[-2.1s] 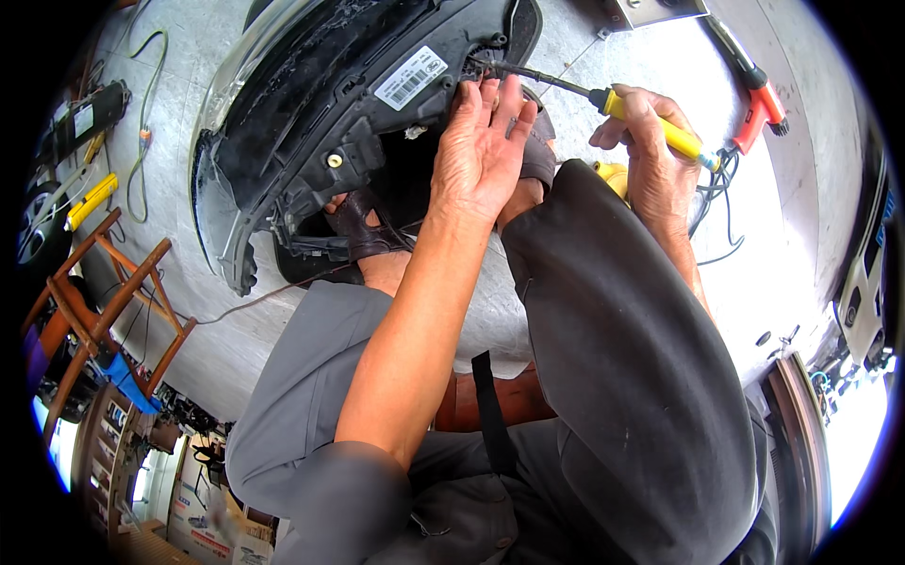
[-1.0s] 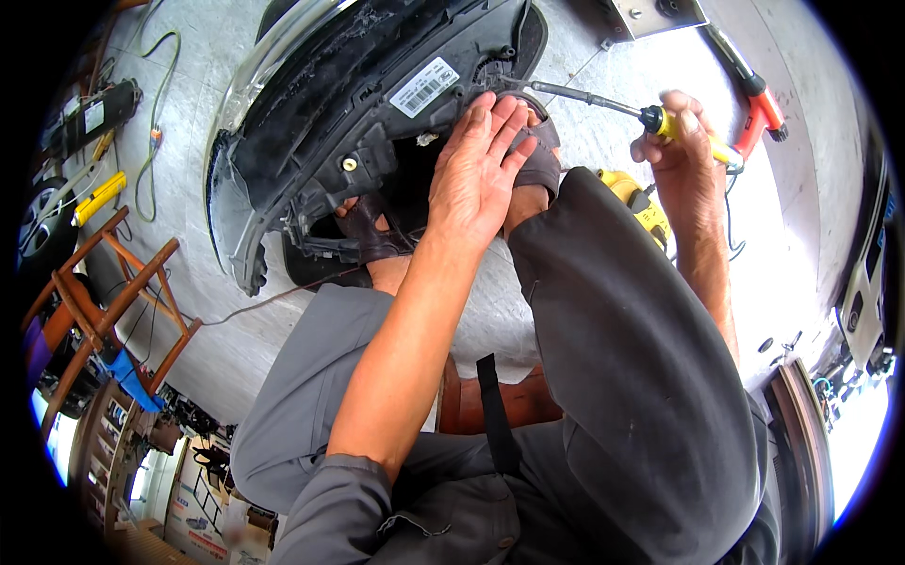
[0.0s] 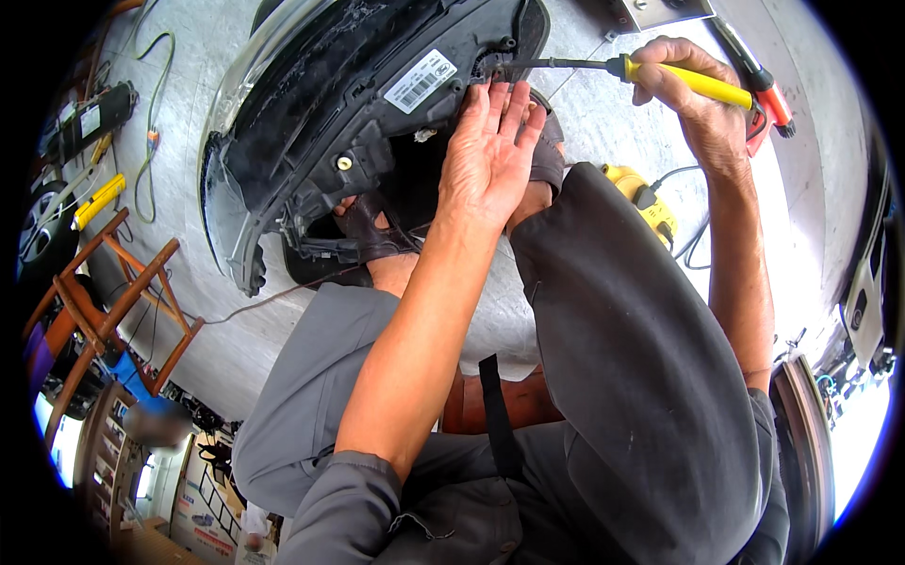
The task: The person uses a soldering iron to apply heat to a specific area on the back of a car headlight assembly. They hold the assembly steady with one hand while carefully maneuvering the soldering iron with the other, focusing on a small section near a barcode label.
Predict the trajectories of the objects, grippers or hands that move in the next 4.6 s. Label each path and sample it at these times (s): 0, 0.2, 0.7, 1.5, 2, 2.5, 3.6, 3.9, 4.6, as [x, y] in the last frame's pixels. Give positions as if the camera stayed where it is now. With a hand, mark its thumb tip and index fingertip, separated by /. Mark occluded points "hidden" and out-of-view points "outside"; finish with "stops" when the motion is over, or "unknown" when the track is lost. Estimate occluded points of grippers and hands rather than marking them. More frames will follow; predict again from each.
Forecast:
yellow-handled soldering iron: [629, 68] [624, 57] [614, 31] [576, 11] [535, 14] stops
right hand: [646, 77]/[635, 60] [644, 66]/[631, 47] [626, 32]/[623, 20] [579, 14]/outside outside outside outside outside outside

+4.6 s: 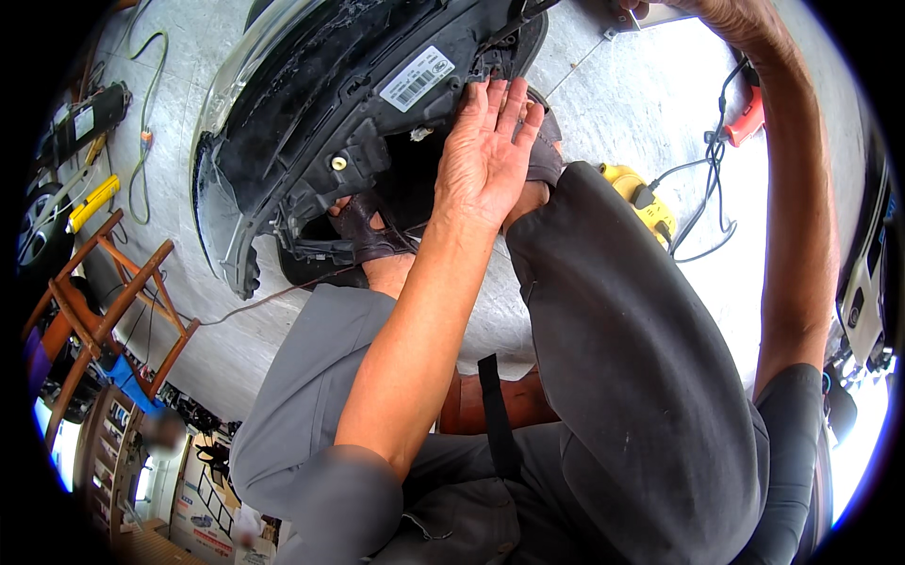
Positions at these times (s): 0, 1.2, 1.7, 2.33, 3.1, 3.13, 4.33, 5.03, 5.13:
yellow-handled soldering iron: [534, 11] [654, 115] [635, 85] [633, 72] [635, 71] [635, 71] [635, 78] [635, 96] [635, 92]
left hand: [473, 85]/[492, 78] [511, 130]/[534, 116] [478, 86]/[494, 78] [477, 77]/[501, 72] stops
right hand: outside [678, 119]/[659, 104] [652, 91]/[641, 75] [647, 78]/[638, 60] [649, 77]/[643, 60] [649, 76]/[643, 59] [653, 85]/[649, 67] [652, 103]/[648, 88] [653, 102]/[649, 86]

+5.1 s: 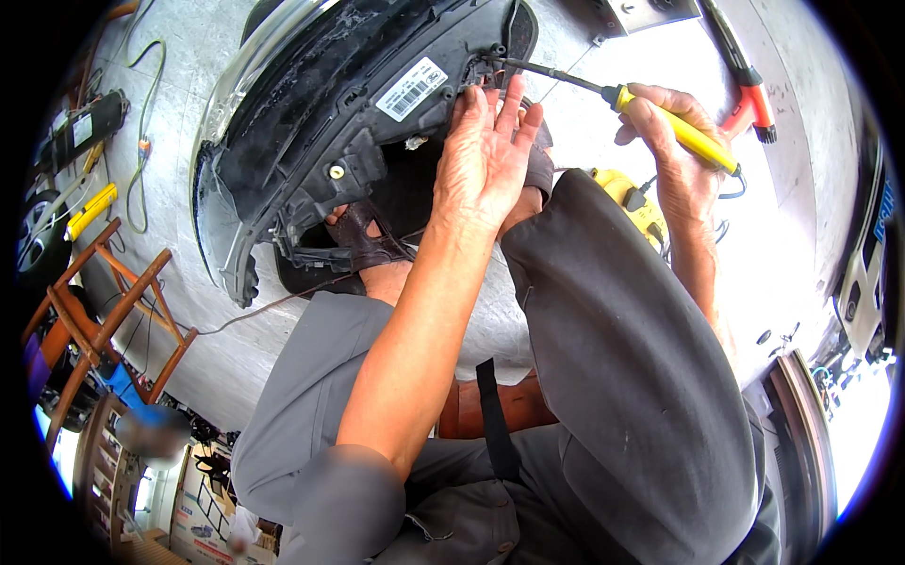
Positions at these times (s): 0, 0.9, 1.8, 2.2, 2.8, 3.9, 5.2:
yellow-handled soldering iron: [621, 97] [623, 99] [623, 98] [625, 98] [607, 157] [300, 216] [393, 152]
left hand: [470, 89]/[489, 84] [471, 86]/[483, 85] [471, 89]/[489, 84] [471, 89]/[489, 84] [579, 197]/[601, 159] [261, 250]/[310, 164] [398, 157]/[379, 162]
right hand: [638, 106]/[634, 91] [640, 109]/[637, 94] [639, 111]/[641, 91] [641, 110]/[643, 87] [626, 181]/[627, 152] [545, 243]/[543, 215] [520, 222]/[525, 219]

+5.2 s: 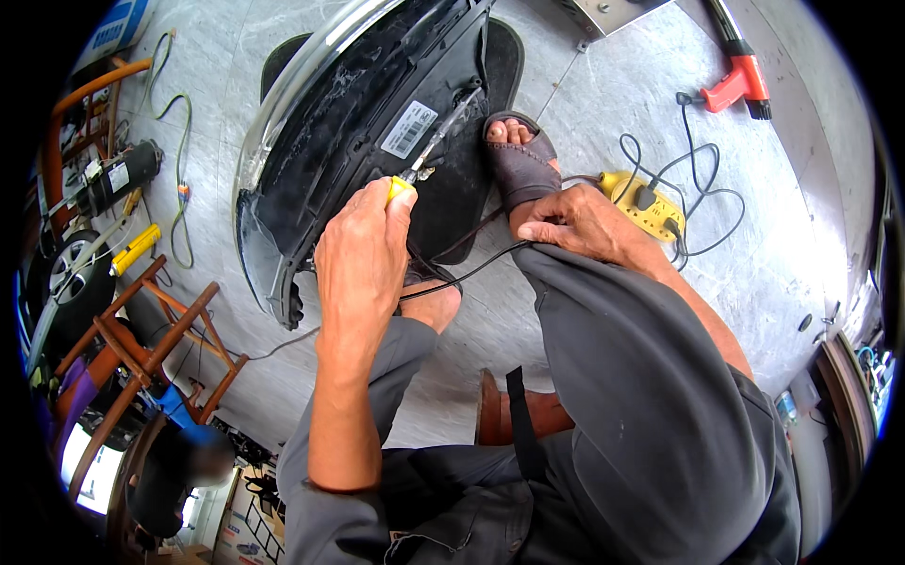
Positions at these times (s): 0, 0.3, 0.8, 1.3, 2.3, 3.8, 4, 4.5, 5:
yellow-handled soldering iron: [400, 186] [399, 181] [386, 168] [377, 171] [382, 170] [377, 178] [377, 198] [485, 213] [530, 208]
left hand: [404, 191]/[390, 196] [403, 187]/[391, 195] [390, 171]/[374, 180] [380, 172]/[367, 183] [386, 172]/[369, 184] [379, 182]/[359, 192] [381, 206]/[363, 220] [486, 228]/[486, 210] [529, 219]/[526, 187]
right hand: [526, 234]/[535, 231] [529, 233]/[538, 231] [524, 233]/[537, 231] [519, 238]/[537, 241] [521, 240]/[541, 241] [519, 240]/[540, 243] [524, 243]/[543, 241] [529, 229]/[530, 215] [570, 218]/[562, 215]

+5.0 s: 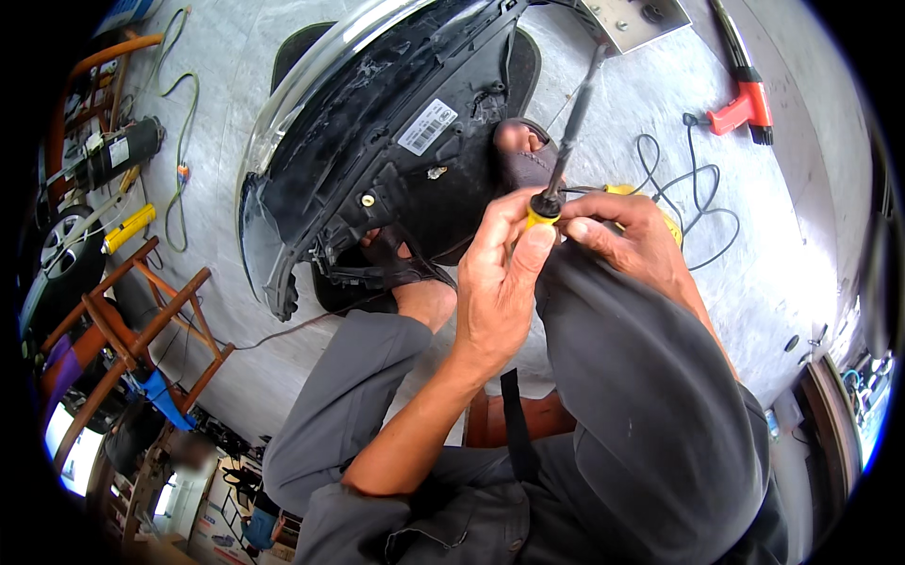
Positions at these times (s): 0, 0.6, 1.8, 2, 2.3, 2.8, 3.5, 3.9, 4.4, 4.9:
yellow-handled soldering iron: [543, 213] [591, 161] [652, 132] [632, 120] [608, 105] [602, 99] [604, 100] [607, 109] [618, 121] [618, 117]
left hand: [542, 224]/[539, 193] [601, 177]/[598, 132] [527, 178]/[532, 158] [482, 154]/[490, 135] [484, 145]/[491, 124] [484, 137]/[494, 118] [481, 123]/[494, 119] stops
right hand: [578, 226]/[569, 223] [627, 230]/[603, 209] [680, 128]/[653, 116] [647, 113]/[632, 105] [626, 98]/[612, 92] [618, 93]/[607, 88] [622, 95]/[610, 89] [625, 104]/[616, 98] [636, 115]/[626, 111] [635, 114]/[624, 109]

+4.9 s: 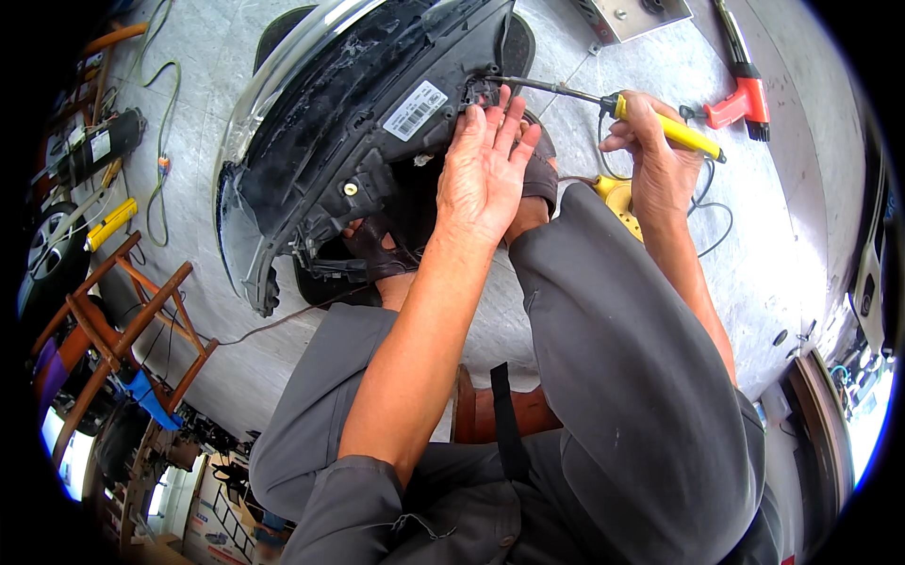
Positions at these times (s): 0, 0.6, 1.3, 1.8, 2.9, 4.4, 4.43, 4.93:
yellow-handled soldering iron: [618, 106] [609, 111] [618, 123] [591, 89] [590, 63] [582, 70] [581, 70] [591, 60]
left hand: [469, 108]/[487, 102] [468, 107]/[488, 102] [465, 110]/[485, 104] [458, 141]/[473, 125] [451, 233]/[438, 230] stops
right hand: [637, 103]/[624, 99] [629, 109]/[616, 104] [630, 122]/[627, 112] [606, 85]/[599, 79] [604, 60]/[595, 49] [593, 71]/[589, 57] [593, 71]/[589, 57] [607, 60]/[596, 46]

